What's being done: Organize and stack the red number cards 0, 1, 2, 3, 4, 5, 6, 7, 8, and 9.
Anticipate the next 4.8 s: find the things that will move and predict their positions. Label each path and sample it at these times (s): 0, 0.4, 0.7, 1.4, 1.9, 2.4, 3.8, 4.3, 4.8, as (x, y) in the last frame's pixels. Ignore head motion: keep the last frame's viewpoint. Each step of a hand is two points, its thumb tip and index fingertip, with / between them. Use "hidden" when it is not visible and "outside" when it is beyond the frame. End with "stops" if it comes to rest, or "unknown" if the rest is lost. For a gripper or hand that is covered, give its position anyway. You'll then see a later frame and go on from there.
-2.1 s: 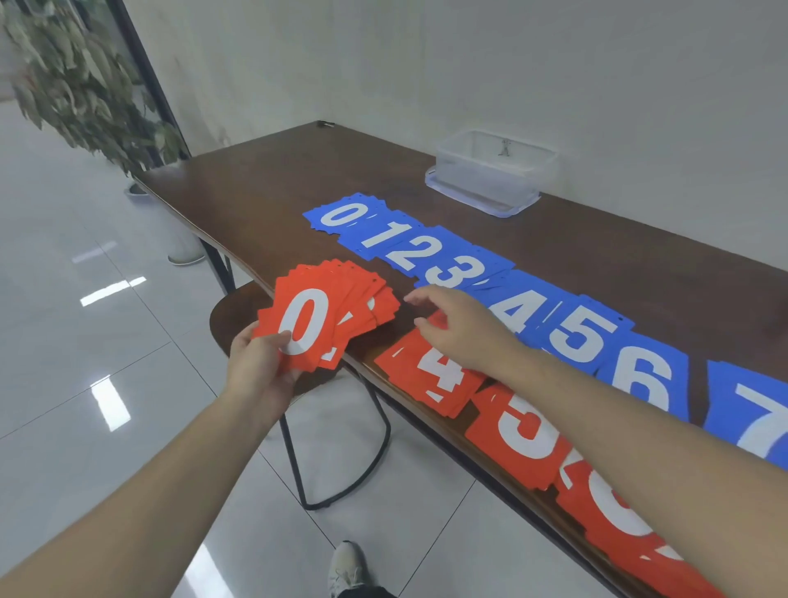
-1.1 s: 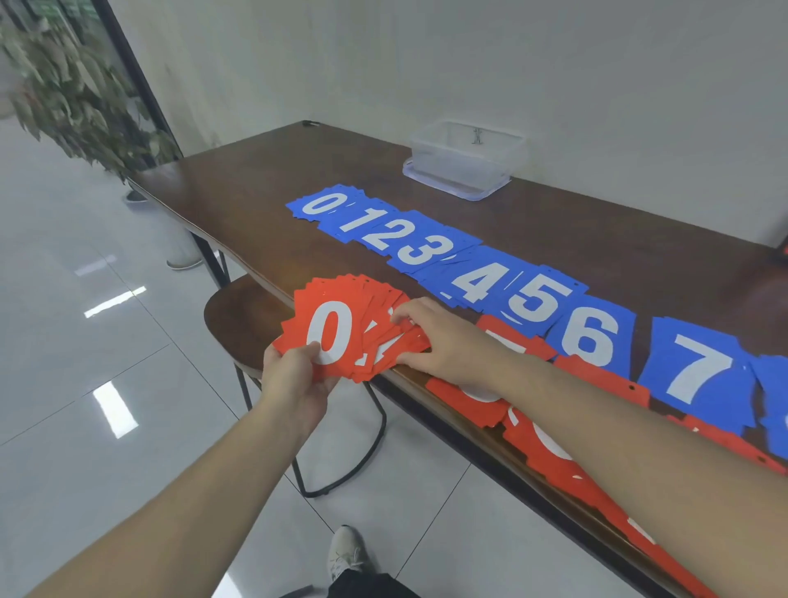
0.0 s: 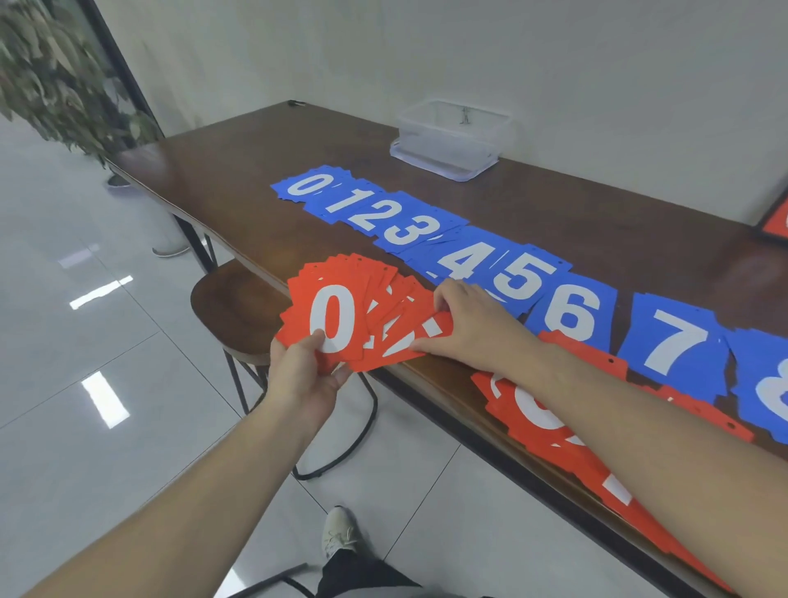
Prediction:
stack of red number cards with 0 on top: (347, 314) (355, 291) (374, 256) (394, 252) (407, 274) (409, 279) (480, 383) (473, 409) (471, 412)
pile of red 6 cards: (537, 407) (537, 407) (537, 407) (537, 407) (537, 407) (537, 407) (543, 399) (525, 420) (521, 407)
pile of red 7 cards: (634, 493) (634, 493) (634, 493) (634, 493) (634, 493) (634, 493) (634, 493) (634, 493) (626, 442)
left hand: (324, 334)/(307, 315) (322, 310)/(300, 283) (336, 269)/(321, 239) (357, 266)/(334, 218) (383, 278)/(372, 242) (363, 249)/(374, 247) (458, 394)/(467, 378) (458, 416)/(438, 402) (439, 432)/(418, 408)
right hand: (411, 343)/(438, 311) (415, 310)/(435, 278) (436, 289)/(453, 245) (458, 236)/(455, 215) (465, 232)/(479, 225) (442, 241)/(445, 248) (586, 383)/(567, 379) (552, 421)/(544, 383) (685, 459)/(670, 433)

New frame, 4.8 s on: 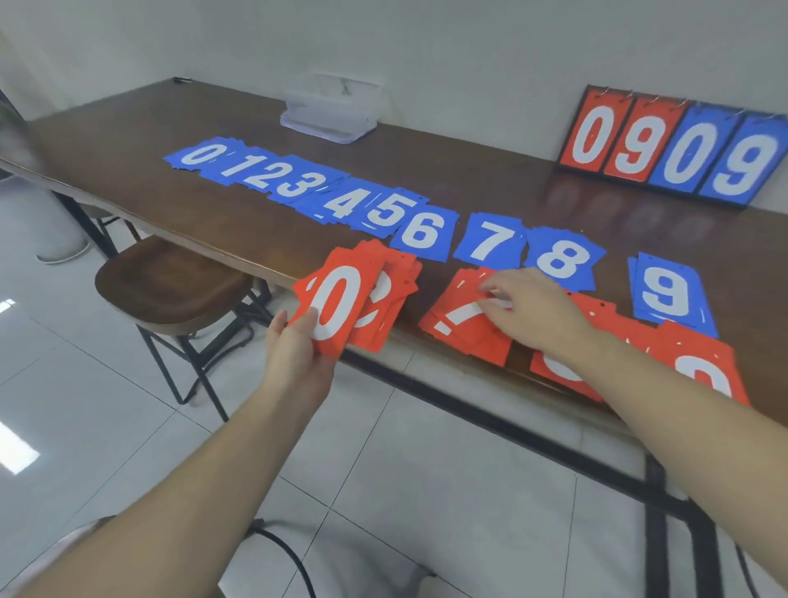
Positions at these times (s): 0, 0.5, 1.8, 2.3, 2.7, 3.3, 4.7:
stack of red number cards with 0 on top: (345, 298) (413, 333) (500, 369) (538, 368) (590, 396) (597, 402) (725, 373)
pile of red 8 cards: (579, 351) (579, 351) (558, 371) hidden hidden hidden hidden
pile of red 9 cards: (696, 370) (696, 370) (696, 370) (650, 363) (607, 371) hidden hidden
left hand: (319, 312)/(308, 305) (412, 334)/(414, 323) (480, 372)/(466, 356) (509, 379)/(518, 357) (564, 405)/(531, 382) (577, 408)/(552, 383) (710, 373)/(711, 308)
right hand: (484, 302)/(480, 292) (469, 336)/(475, 297) (558, 391)/(570, 355) (720, 413)/(695, 396) (688, 418)/(716, 388) (715, 420)/(707, 371) outside

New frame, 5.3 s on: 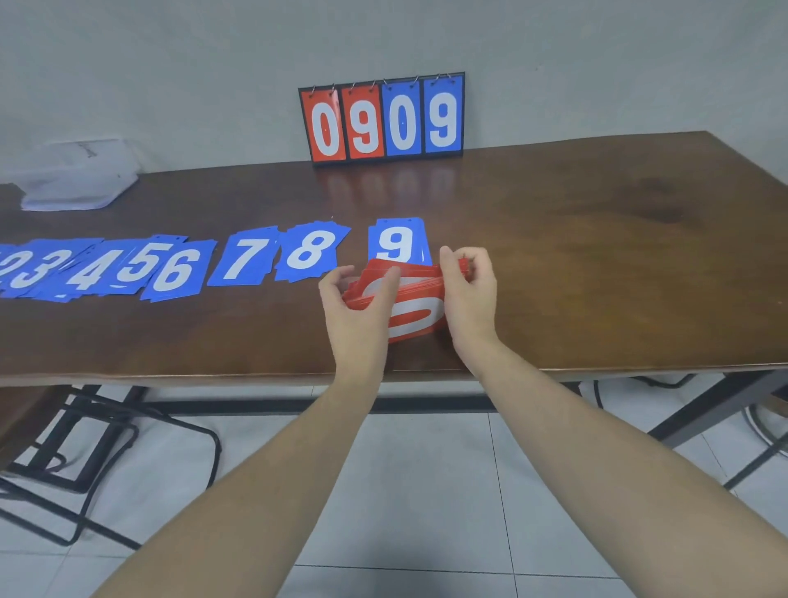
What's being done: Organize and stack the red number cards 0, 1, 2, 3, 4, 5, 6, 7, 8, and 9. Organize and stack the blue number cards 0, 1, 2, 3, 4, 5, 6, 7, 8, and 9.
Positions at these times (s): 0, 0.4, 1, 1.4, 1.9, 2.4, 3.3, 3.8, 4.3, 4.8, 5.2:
stack of red number cards with 0 on top: (406, 302) (402, 306) (403, 306) (396, 308) (369, 298) (239, 232) (232, 206) stops
left hand: (391, 268)/(355, 265) (355, 261)/(338, 270) (362, 270)/(368, 266) (350, 274)/(368, 277) (359, 281)/(358, 263) (209, 219)/(210, 222) (206, 195)/(208, 191) outside outside outside outside
right hand: (445, 248)/(448, 261) (429, 250)/(439, 260) (441, 251)/(439, 257) (427, 256)/(429, 274) (369, 219)/(404, 253) (256, 207)/(273, 211) (229, 198)/(261, 191) (48, 225)/(41, 220) outside outside outside

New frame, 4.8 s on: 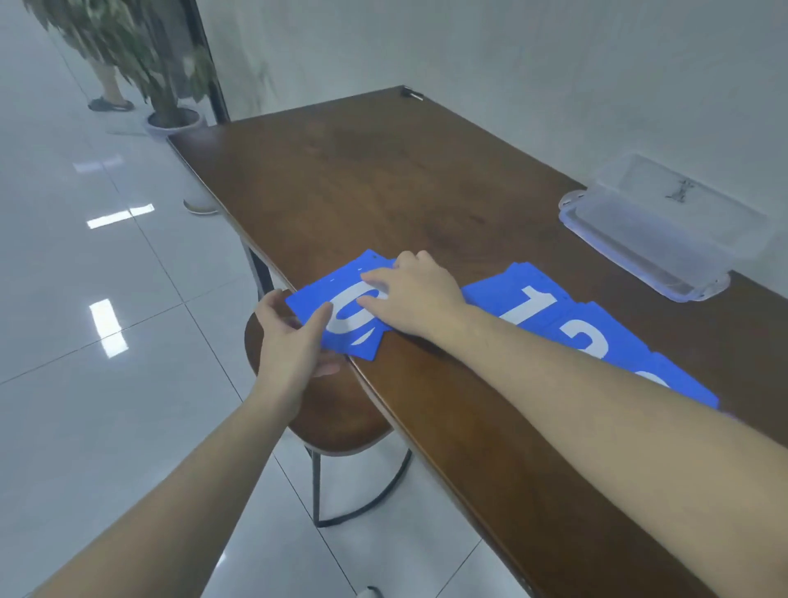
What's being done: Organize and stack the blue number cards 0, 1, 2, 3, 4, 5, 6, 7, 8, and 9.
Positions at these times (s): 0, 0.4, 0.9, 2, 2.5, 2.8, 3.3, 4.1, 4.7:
stack of blue number cards with 0 on top: (348, 308) (329, 298) (381, 327) (395, 354) (419, 419) (426, 453) (441, 436) (458, 467) (482, 470)
pile of blue 1 cards: (523, 302) (523, 302) (474, 320) hidden hidden hidden hidden hidden hidden
pile of blue 2 cards: (586, 338) (586, 338) (586, 338) (549, 358) (516, 415) (519, 481) hidden hidden hidden
pile of blue 3 cards: (659, 379) (659, 379) (659, 379) (659, 379) (659, 379) (659, 379) (624, 407) (568, 496) hidden
left hand: (326, 305)/(290, 292) (299, 309)/(266, 295) (359, 332)/(322, 312) (370, 376)/(341, 358) (417, 464)/(377, 439) (435, 505)/(391, 484) (453, 501)/(401, 462) (471, 532)/(454, 512) (505, 547)/(481, 517)
right hand: (361, 292)/(364, 270) (444, 274)/(438, 242) (472, 310)/(484, 287) (562, 352)/(567, 324) (540, 414)/(523, 398) (556, 463)/(508, 418) (646, 410)/(640, 367) (611, 490)/(552, 433) (739, 510)/(719, 438)

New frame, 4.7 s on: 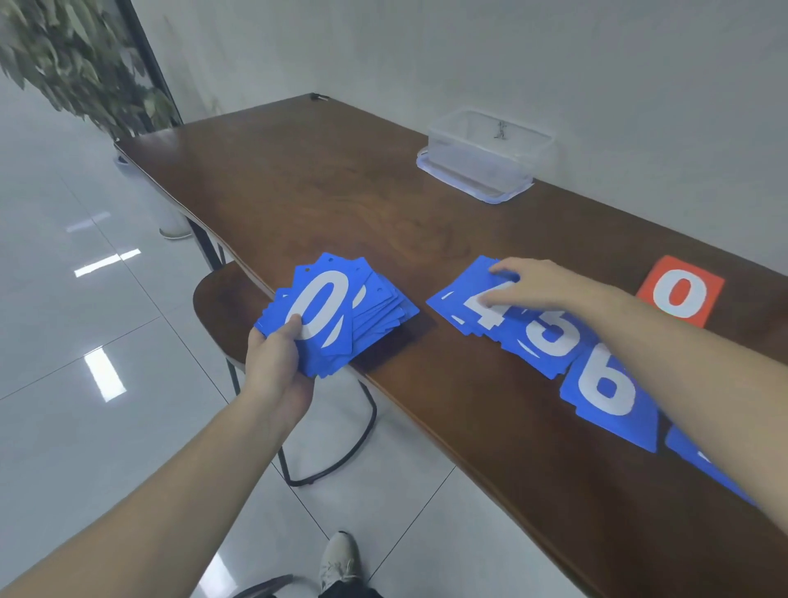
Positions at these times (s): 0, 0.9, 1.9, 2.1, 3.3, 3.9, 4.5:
stack of blue number cards with 0 on top: (327, 312) (348, 352) (355, 357) (357, 374) (496, 341) (507, 341) (508, 351)
pile of blue 4 cards: (480, 302) (409, 355) hidden hidden hidden hidden hidden
pile of blue 5 cards: (550, 335) (550, 335) (456, 367) (435, 382) hidden hidden hidden
left hand: (303, 314)/(293, 305) (327, 359)/(312, 349) (336, 373)/(326, 360) (339, 390)/(325, 372) (456, 352)/(442, 316) (484, 300)/(477, 303) (469, 316)/(481, 290)
right hand: (480, 299)/(488, 270) (441, 340)/(414, 328) (457, 348)/(458, 322) (462, 362)/(441, 340) (555, 353)/(581, 295) (570, 316)/(556, 312) (562, 305)/(562, 329)

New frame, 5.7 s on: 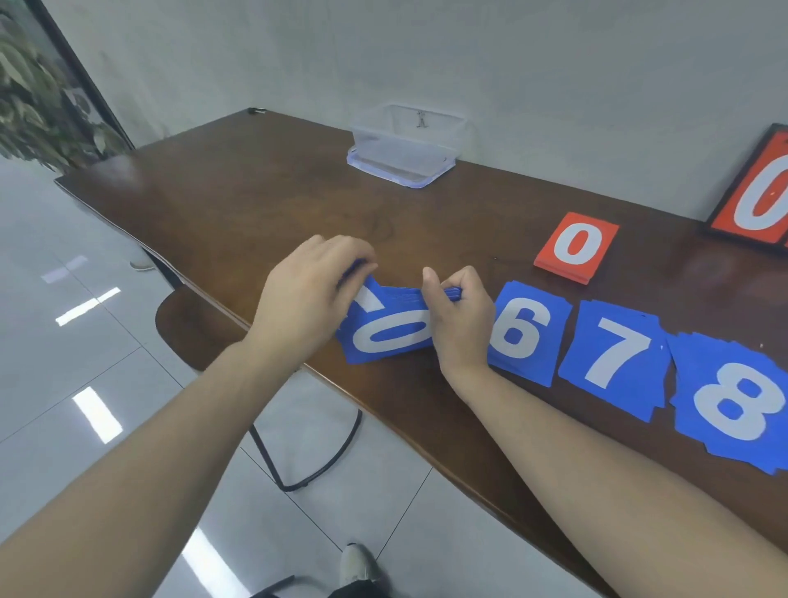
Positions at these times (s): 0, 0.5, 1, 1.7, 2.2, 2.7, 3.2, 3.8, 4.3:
stack of blue number cards with 0 on top: (389, 323) (385, 307) (389, 328) (404, 348) (395, 315) (403, 319) (425, 298) (447, 444) (445, 448)
pile of blue 6 cards: (524, 330) (524, 330) (524, 330) (524, 330) (524, 330) (524, 330) (518, 335) (505, 408) (543, 441)
left hand: (368, 266)/(368, 262) (382, 302)/(320, 242) (371, 305)/(386, 272) (405, 368)/(369, 270) (381, 314)/(360, 282) (394, 318)/(386, 295) (409, 297)/(388, 282) (430, 444)/(398, 435) (433, 466)/(369, 433)
right hand: (428, 269)/(445, 299) (430, 268)/(441, 294) (437, 251)/(435, 240) (438, 262)/(441, 278) (457, 265)/(454, 267) (450, 265)/(452, 295) (514, 324)/(517, 302) (528, 387)/(478, 372) (612, 356)/(601, 322)

